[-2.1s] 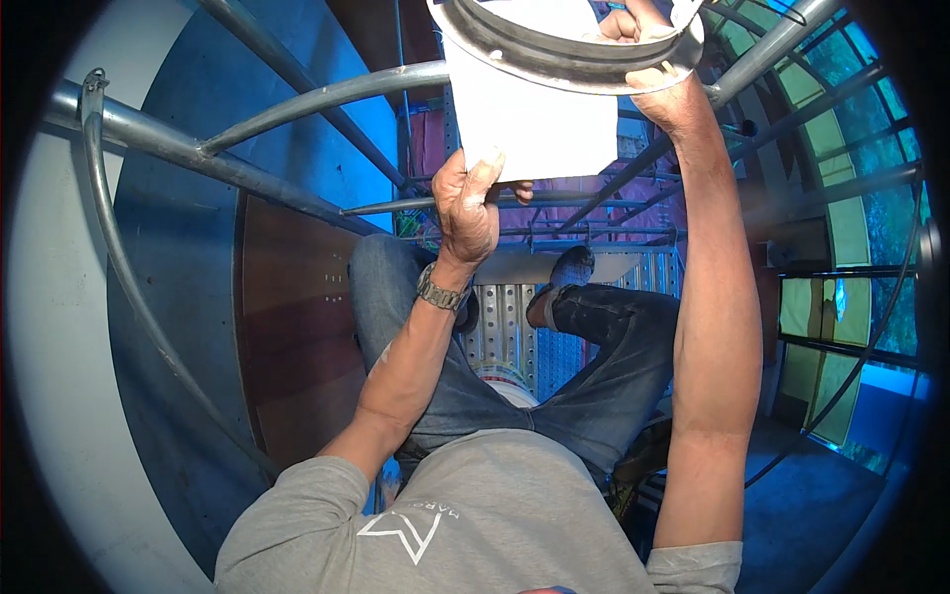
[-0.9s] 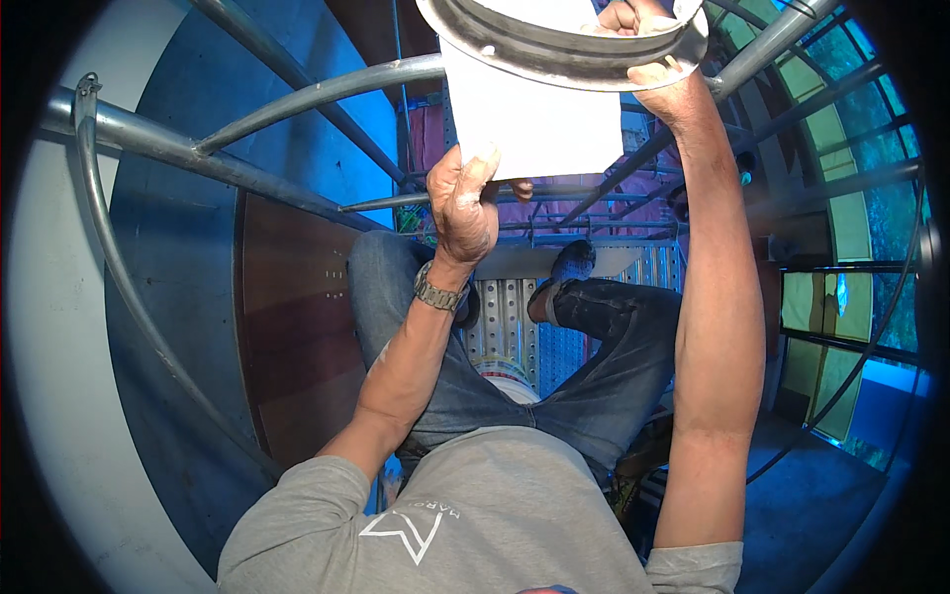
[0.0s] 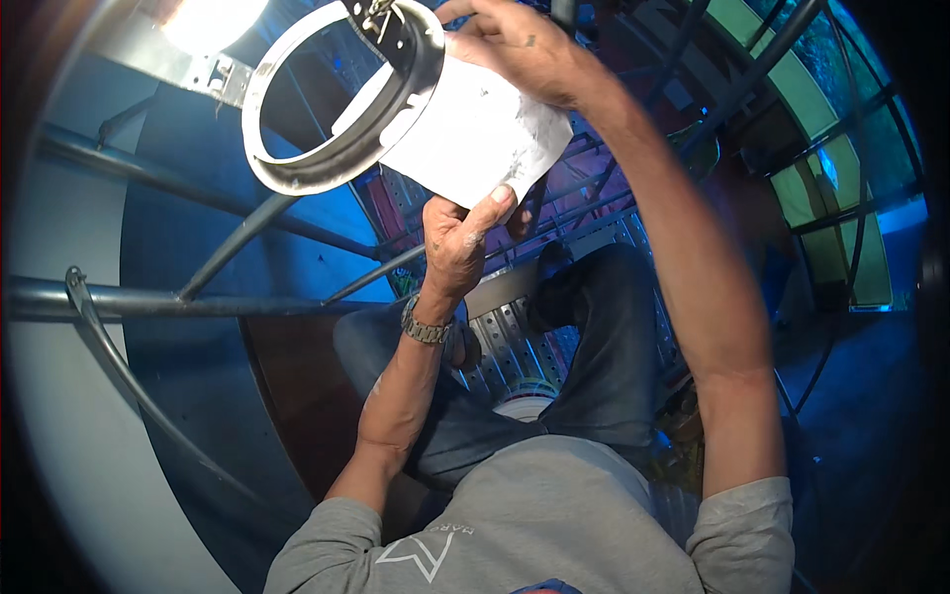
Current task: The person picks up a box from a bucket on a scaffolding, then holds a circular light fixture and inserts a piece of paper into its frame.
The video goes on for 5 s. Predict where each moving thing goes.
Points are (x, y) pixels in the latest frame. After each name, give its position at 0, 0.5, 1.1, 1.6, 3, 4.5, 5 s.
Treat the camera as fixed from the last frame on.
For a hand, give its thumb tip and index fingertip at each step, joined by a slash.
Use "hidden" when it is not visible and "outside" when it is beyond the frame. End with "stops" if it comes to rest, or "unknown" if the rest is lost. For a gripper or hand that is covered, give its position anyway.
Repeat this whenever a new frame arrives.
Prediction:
white sheet of paper: (460, 119) (408, 85) (405, 89) (403, 93) stops
left hand: (501, 187)/(516, 191) (476, 126)/(492, 125) (460, 138)/(477, 135) (465, 138)/(475, 127) (476, 139)/(483, 133) stops

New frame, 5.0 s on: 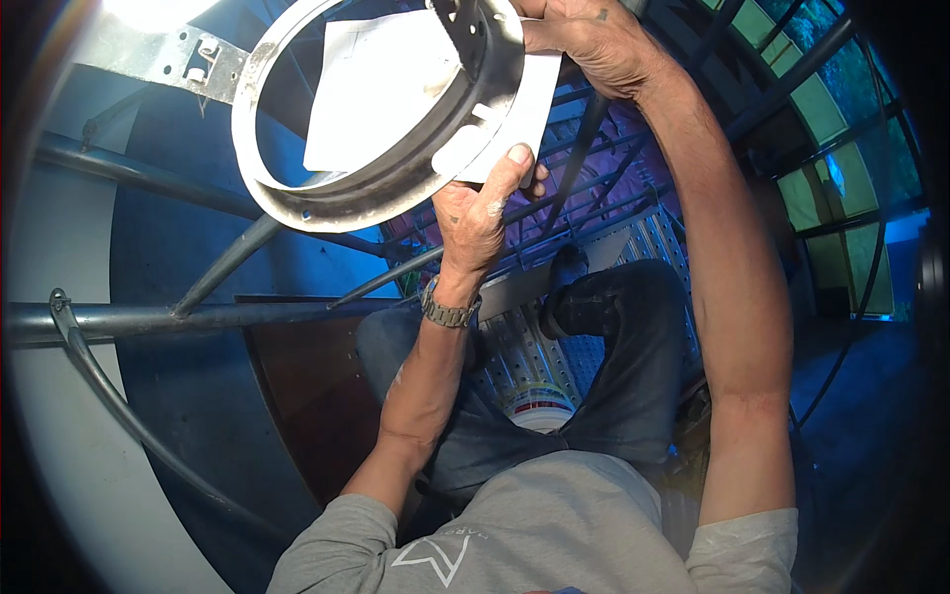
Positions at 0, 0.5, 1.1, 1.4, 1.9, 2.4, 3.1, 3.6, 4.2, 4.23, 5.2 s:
left hand: (522, 147)/(526, 139) (521, 148)/(524, 140) (520, 147)/(523, 145) (520, 146)/(525, 138) (521, 147)/(527, 141) (522, 148)/(527, 139) (521, 149)/(526, 139) (530, 156)/(528, 143) (510, 152)/(508, 127) stops

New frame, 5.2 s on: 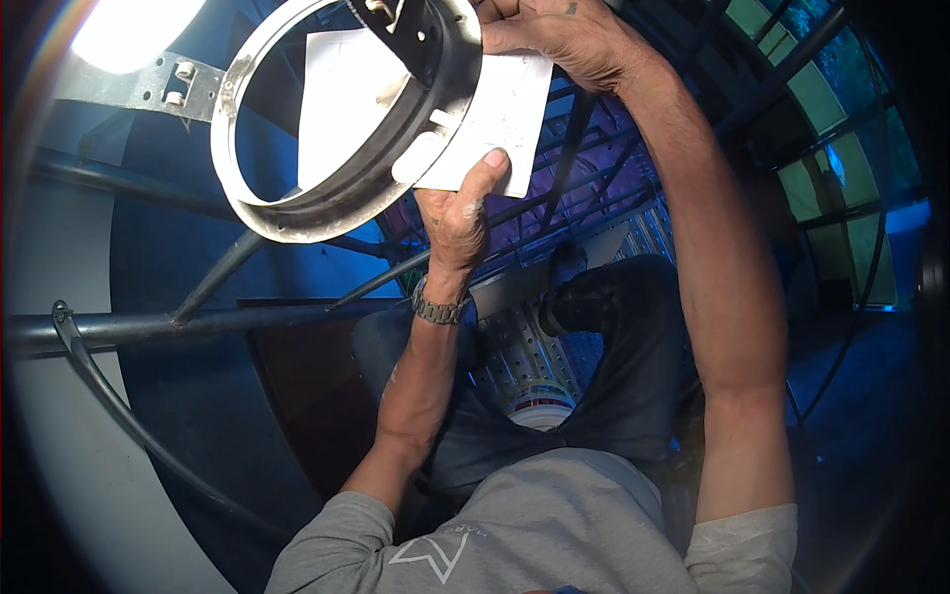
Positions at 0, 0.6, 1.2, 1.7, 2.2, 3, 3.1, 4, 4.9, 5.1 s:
white sheet of paper: (425, 110) (425, 111) (425, 110) (428, 109) (421, 100) (425, 100) (425, 100) (424, 103) (448, 109) (439, 138)
left hand: (496, 152)/(489, 123) (496, 152)/(490, 121) (495, 152)/(490, 122) (500, 137)/(504, 132) (492, 135)/(501, 124) (499, 138)/(502, 126) (500, 138)/(502, 127) (501, 141)/(502, 133) (612, 468)/(623, 430) outside/(731, 592)

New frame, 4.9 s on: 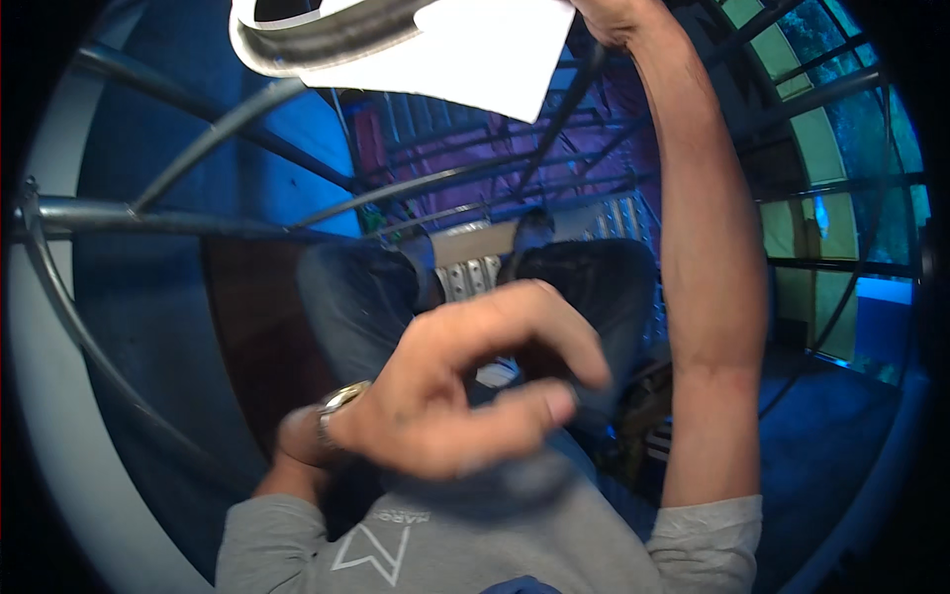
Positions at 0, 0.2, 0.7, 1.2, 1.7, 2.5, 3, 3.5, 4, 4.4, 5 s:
white sheet of paper: (445, 37) (430, 62) (434, 54) (455, 28) (439, 45) (432, 38) stops
left hand: (562, 397)/(577, 358) outside/(699, 555) outside/(692, 530) unknown
right hand: outside outside outside outside outside outside outside (595, 43)/(600, 18) (523, 106)/(516, 127) (521, 111)/(515, 130) (523, 114)/(516, 131)

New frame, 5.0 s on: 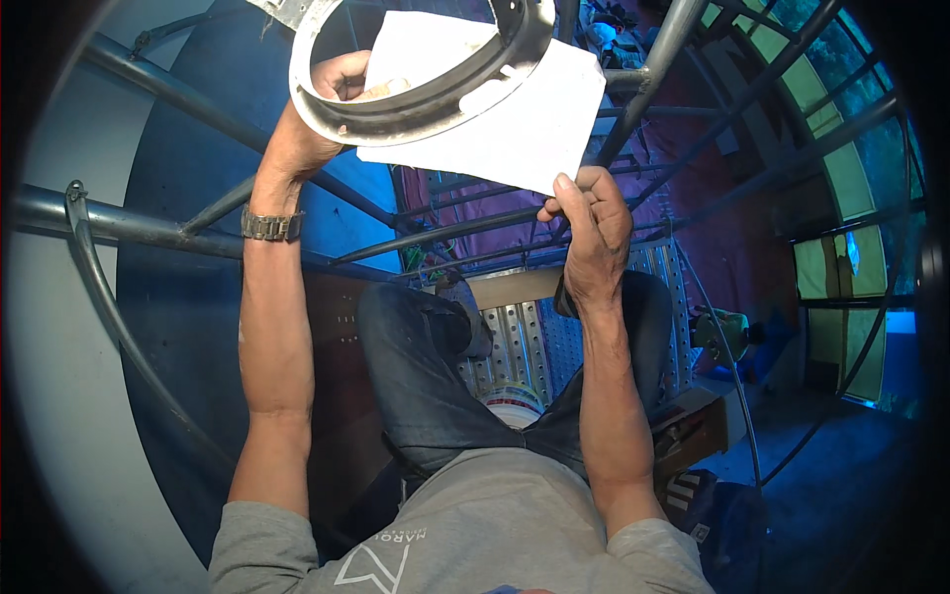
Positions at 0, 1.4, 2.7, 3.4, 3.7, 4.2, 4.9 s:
left hand: (400, 89)/(403, 62) (403, 92)/(404, 71) (400, 86)/(403, 74) (390, 84)/(392, 71) (390, 87)/(402, 61) (388, 94)/(384, 77) (390, 97)/(389, 67)
right hand: (565, 176)/(558, 191) (572, 259)/(576, 249) (568, 157)/(571, 175) (565, 171)/(553, 175) (564, 164)/(566, 178) (565, 162)/(566, 175) (568, 162)/(569, 170)

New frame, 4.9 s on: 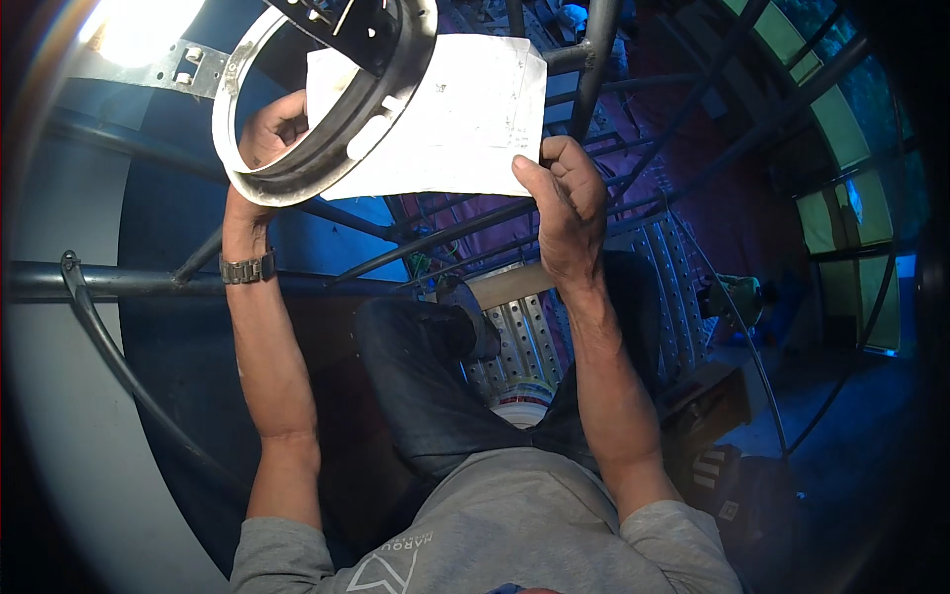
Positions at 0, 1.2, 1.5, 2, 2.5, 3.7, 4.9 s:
right hand: (524, 158)/(528, 165) (563, 216)/(561, 215) (562, 220)/(561, 219) (559, 220)/(558, 217) (559, 222)/(558, 217) (530, 245)/(529, 234) unknown

